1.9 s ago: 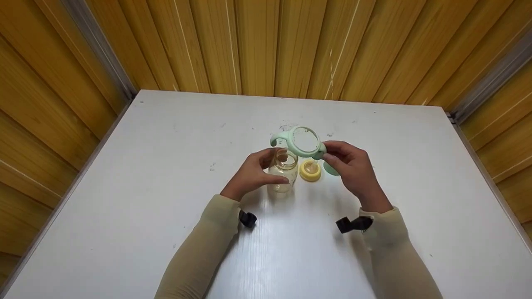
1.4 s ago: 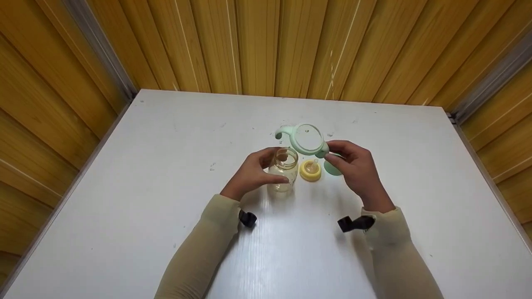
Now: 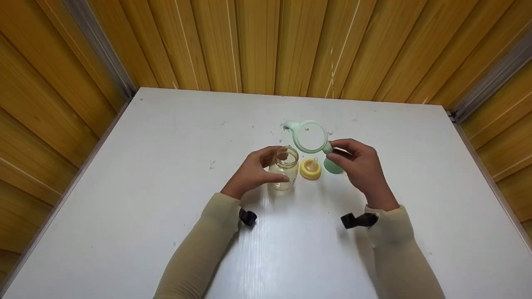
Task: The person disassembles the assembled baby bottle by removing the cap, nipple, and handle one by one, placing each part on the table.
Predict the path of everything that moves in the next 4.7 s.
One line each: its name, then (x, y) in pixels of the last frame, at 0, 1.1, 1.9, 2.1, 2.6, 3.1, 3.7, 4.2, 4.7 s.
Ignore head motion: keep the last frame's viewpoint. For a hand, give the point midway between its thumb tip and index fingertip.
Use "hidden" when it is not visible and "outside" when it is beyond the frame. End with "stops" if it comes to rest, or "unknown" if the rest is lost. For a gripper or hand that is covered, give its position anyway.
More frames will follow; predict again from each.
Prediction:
mint green bottle handle ring: (311, 136) (314, 136) (316, 137) (316, 137) (318, 138) (319, 139) (321, 139) stops
right hand: (332, 152) (334, 155) (337, 155) (337, 156) (338, 155) (339, 157) (342, 158) stops

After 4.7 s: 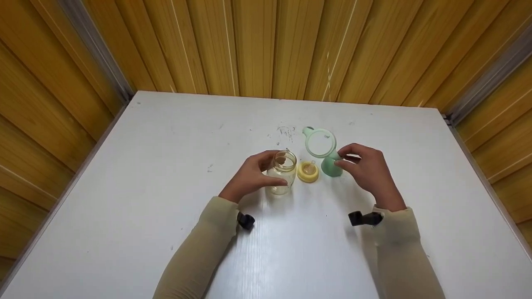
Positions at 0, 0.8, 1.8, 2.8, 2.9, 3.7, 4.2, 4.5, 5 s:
mint green bottle handle ring: (321, 143) (322, 143) (324, 145) (325, 148) (326, 148) (326, 152) (328, 153) stops
right hand: (341, 161) (342, 162) (343, 164) (345, 166) (346, 167) (346, 169) (347, 171) stops

